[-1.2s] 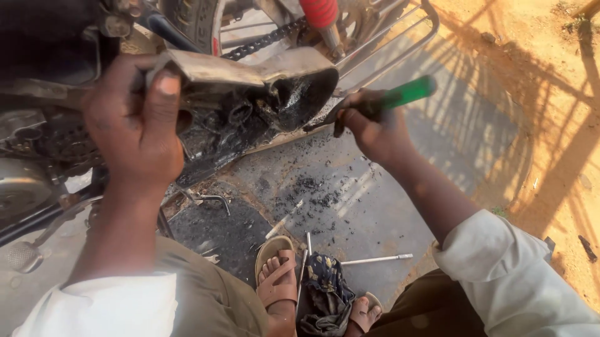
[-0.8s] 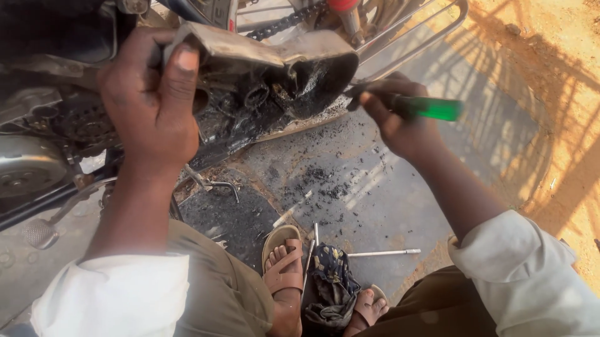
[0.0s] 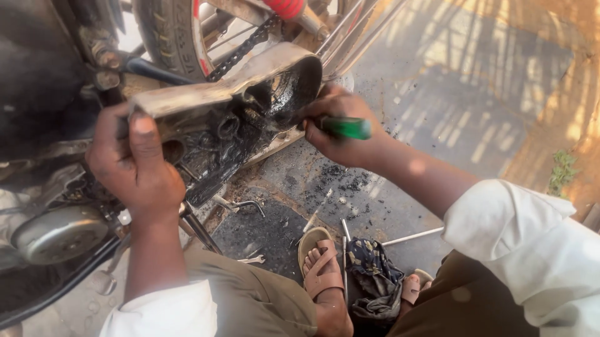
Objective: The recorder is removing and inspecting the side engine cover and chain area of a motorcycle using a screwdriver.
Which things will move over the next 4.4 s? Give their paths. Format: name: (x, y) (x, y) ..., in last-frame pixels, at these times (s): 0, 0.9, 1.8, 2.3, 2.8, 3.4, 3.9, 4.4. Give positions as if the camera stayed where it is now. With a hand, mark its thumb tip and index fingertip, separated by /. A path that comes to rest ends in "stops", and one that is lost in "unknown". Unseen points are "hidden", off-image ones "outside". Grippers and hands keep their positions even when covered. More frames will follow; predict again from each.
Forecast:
greasy metal engine side cover: (230, 122) (234, 121) (236, 124) (206, 144) (196, 146) (199, 141) (215, 125) (228, 117)
green-handled screwdriver: (328, 124) (344, 146) (347, 172) (311, 199) (280, 183) (291, 150) (314, 146) (295, 191)
left hand: (145, 124)/(161, 121) (146, 129)/(158, 121) (156, 124)/(169, 121) (143, 135)/(166, 125) (132, 140)/(154, 128) (125, 135)/(146, 130) (129, 124)/(147, 120) (131, 118)/(150, 115)
right hand: (302, 126)/(295, 116) (322, 154)/(307, 148) (315, 159)/(301, 151) (286, 160)/(274, 160) (252, 150)/(242, 144) (254, 142)/(257, 138) (274, 139)/(273, 136) (275, 176)/(259, 153)

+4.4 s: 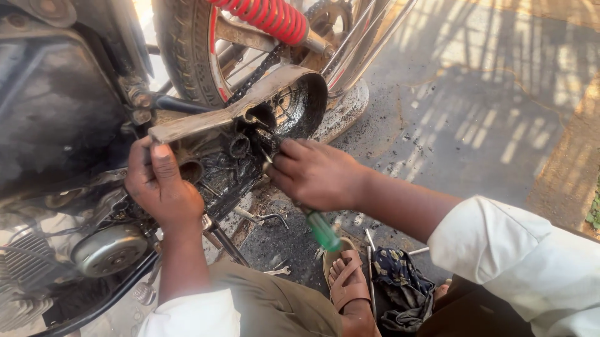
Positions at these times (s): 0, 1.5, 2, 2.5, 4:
greasy metal engine side cover: (239, 139) hidden hidden hidden (262, 109)
green-handled screwdriver: (302, 201) (411, 218) (372, 202) stops
right hand: (284, 188)/(268, 168) (438, 215)/(448, 219) (407, 286)/(410, 283) (384, 272)/(385, 269) (402, 294)/(396, 290)

